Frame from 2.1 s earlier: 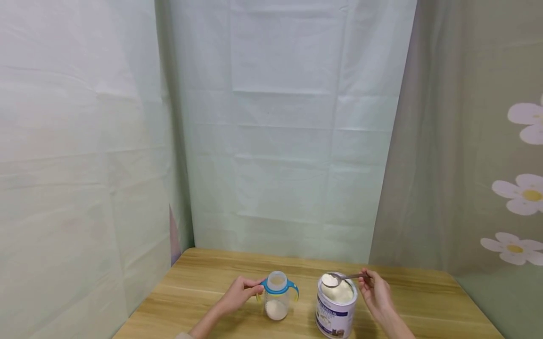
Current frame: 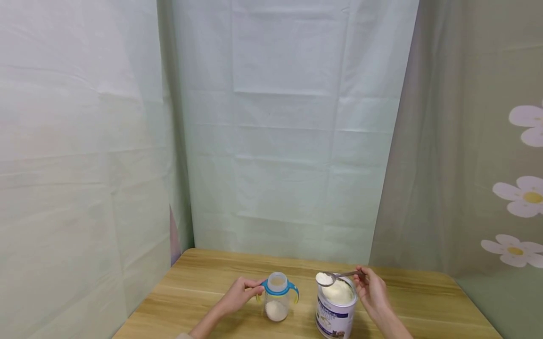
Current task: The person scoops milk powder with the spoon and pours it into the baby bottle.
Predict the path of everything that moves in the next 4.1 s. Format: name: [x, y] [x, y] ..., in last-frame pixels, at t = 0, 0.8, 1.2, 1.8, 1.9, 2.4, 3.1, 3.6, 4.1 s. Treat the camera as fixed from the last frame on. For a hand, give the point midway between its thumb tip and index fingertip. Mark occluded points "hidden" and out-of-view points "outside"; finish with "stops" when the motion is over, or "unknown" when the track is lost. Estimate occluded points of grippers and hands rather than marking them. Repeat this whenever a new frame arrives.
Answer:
gray-purple spoon: [339, 275] [331, 272] [328, 272] [327, 272] [327, 272] [326, 270] [323, 271] stops
right hand: [352, 269] [344, 266] [341, 266] [339, 266] [339, 266] [337, 263] [335, 264] stops

